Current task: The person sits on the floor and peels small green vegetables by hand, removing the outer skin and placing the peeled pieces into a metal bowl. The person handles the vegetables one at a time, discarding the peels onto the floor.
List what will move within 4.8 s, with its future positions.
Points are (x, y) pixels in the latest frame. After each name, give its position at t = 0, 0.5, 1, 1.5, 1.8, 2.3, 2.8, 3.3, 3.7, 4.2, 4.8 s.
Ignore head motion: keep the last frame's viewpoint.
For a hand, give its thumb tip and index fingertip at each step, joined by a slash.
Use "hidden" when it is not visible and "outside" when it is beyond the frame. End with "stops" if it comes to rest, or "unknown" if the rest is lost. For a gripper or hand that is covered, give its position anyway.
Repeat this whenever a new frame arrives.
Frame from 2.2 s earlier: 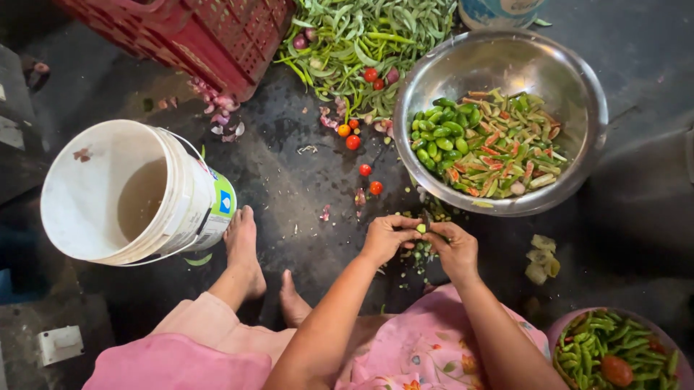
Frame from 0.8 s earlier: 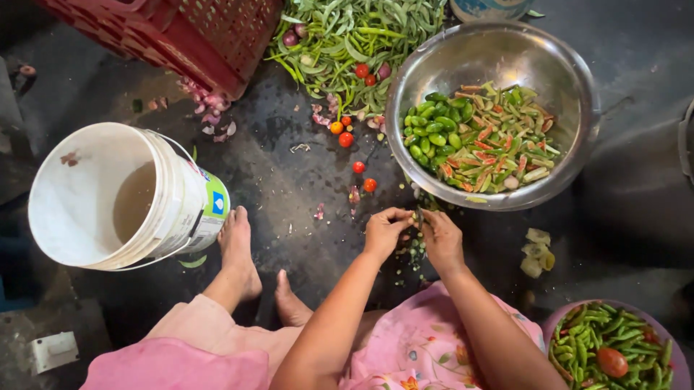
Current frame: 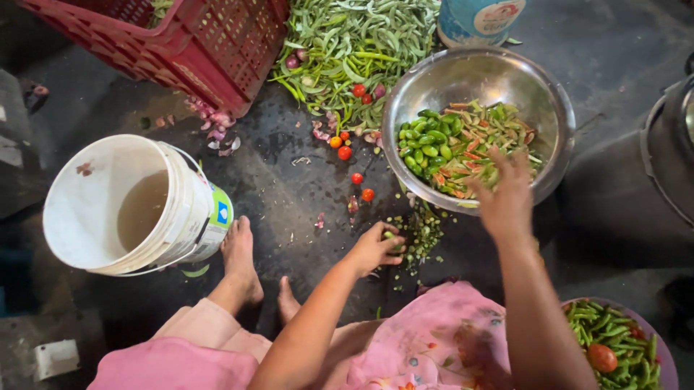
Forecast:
small green ivy gourd: (391, 239) (393, 240) (403, 233) (407, 231) (407, 234) (393, 234) (399, 231) (399, 230) (405, 234) stops
left hand: (396, 241)/(396, 233) (397, 246)/(398, 232) (403, 239)/(403, 226) (402, 235)/(409, 223) (402, 236)/(407, 224) (394, 235)/(396, 226) (399, 235)/(400, 223) (397, 235)/(394, 226) (403, 240)/(401, 222) (404, 240)/(406, 228) (405, 229)/(406, 228)
right hand: (478, 182)/(496, 161) (494, 187)/(504, 185) (424, 239)/(431, 226) (411, 238)/(416, 232) (412, 241)/(418, 235) (410, 245)/(417, 236) (407, 237)/(412, 231) (413, 235)/(414, 228) (412, 243)/(417, 231) (415, 241)/(414, 232) (417, 233)/(413, 233)

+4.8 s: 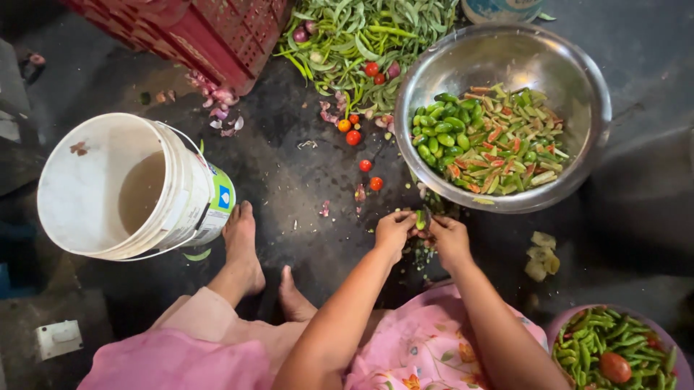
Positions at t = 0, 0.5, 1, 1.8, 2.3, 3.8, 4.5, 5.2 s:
small green ivy gourd: (420, 220) (420, 224) (420, 225) (422, 221) (423, 222) (421, 218) (428, 218) (425, 239)
left hand: (415, 215)/(416, 214) (414, 228)/(414, 218) (415, 228)/(419, 216) (413, 227)/(417, 215) (417, 225)/(418, 215) (416, 215)/(416, 215) (419, 221)/(414, 221) (421, 246)/(425, 242)
right hand: (428, 220)/(424, 219) (424, 233)/(427, 222) (422, 230)/(425, 222) (422, 230)/(425, 219) (423, 230)/(425, 220) (423, 223)/(420, 218) (428, 221)/(429, 216) (424, 241)/(425, 236)

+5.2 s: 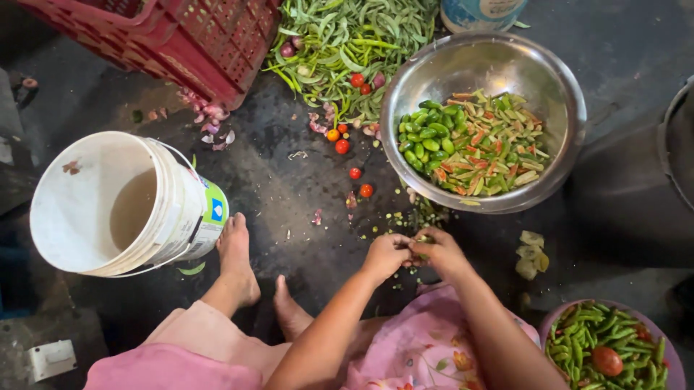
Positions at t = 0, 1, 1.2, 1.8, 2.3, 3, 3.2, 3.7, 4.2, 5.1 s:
small green ivy gourd: hidden hidden hidden (403, 266) (407, 233) (400, 221) (400, 230) (411, 225) (411, 222) (406, 221)
small green ivy gourd: hidden hidden hidden (390, 272) (390, 239) (384, 228) (385, 233) hidden hidden hidden
left hand: (412, 252)/(416, 248) (375, 227)/(375, 219) (382, 226)/(384, 219) (393, 246)/(399, 251) (406, 241)/(407, 226) (401, 226)/(400, 216) (400, 234)/(400, 221) (407, 236)/(403, 219) (402, 227)/(406, 218) (406, 228)/(404, 217)
right hand: (414, 246)/(415, 241) (429, 157)/(426, 135) (426, 151)/(435, 126) (408, 273)/(402, 259) (413, 241)/(419, 229) (415, 231)/(418, 225) (419, 234)/(425, 218) (415, 230)/(416, 226) (418, 227)/(420, 219) (421, 228)/(423, 220)

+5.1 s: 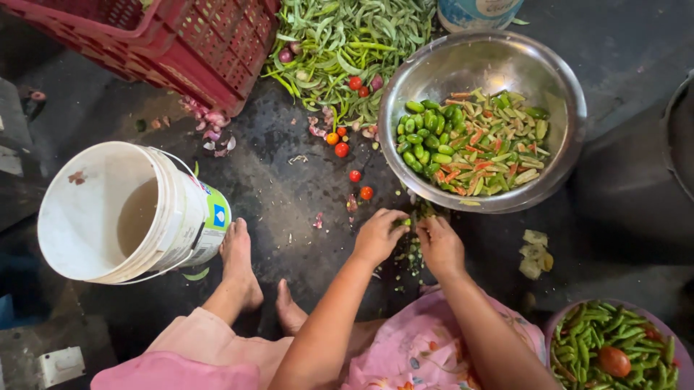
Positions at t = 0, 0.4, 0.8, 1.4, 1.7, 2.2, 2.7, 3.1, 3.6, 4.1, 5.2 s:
small green ivy gourd: (406, 222) (409, 228) (410, 228) (410, 227) (411, 224) (411, 233) (411, 228) (410, 229) (412, 234) (412, 236) hidden
small green ivy gourd: hidden (389, 235) (389, 235) hidden hidden hidden hidden hidden hidden hidden (403, 257)
left hand: (406, 229)/(404, 218) (407, 235)/(407, 227) (406, 232)/(407, 224) (406, 229)/(408, 228) (408, 223)/(410, 222) (407, 238)/(409, 231) (409, 233)/(407, 223) (405, 230)/(404, 226) (407, 240)/(407, 231) (406, 239)/(406, 236) (402, 244)/(414, 247)
right hand: (421, 230)/(423, 222) (413, 238)/(418, 227) (414, 234)/(417, 225) (415, 234)/(416, 225) (414, 231)/(416, 222) (416, 240)/(417, 232) (415, 238)/(418, 228) (415, 235)/(416, 228) (412, 241)/(417, 231) (412, 243)/(416, 233) (420, 252)/(418, 243)

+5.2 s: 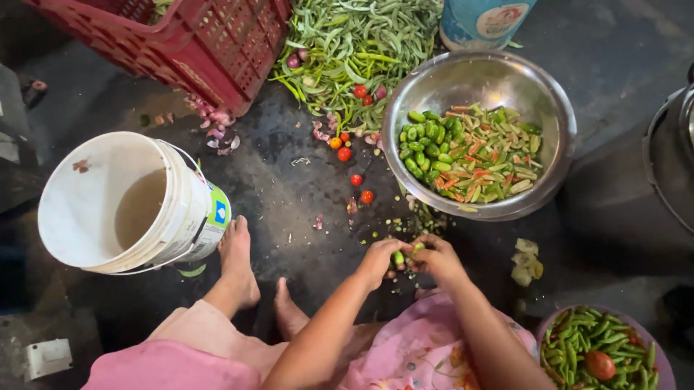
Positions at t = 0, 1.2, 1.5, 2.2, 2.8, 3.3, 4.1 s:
small green ivy gourd: (399, 258) (401, 237) (404, 234) (393, 233) (397, 233) (394, 229) (407, 235)
left hand: (399, 245)/(410, 249) (400, 244)/(400, 228) (406, 238)/(407, 226) (392, 231)/(390, 225) (401, 238)/(400, 226) (397, 232)/(395, 225) (405, 241)/(404, 227)
right hand: (415, 254)/(414, 245) (412, 248)/(417, 239) (411, 240)/(417, 235) (407, 245)/(415, 236) (407, 241)/(411, 230) (404, 239)/(413, 232) (411, 244)/(413, 231)

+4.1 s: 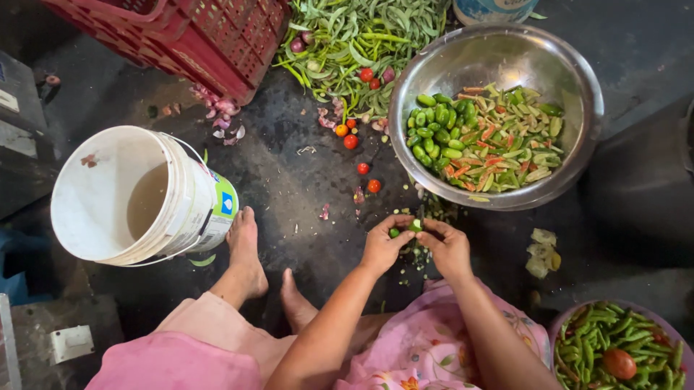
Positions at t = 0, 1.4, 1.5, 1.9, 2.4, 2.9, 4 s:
left hand: (413, 232)/(412, 217) (399, 229)/(402, 221) (405, 233)/(405, 225) (409, 228)/(412, 220) (411, 227)/(409, 223) stops

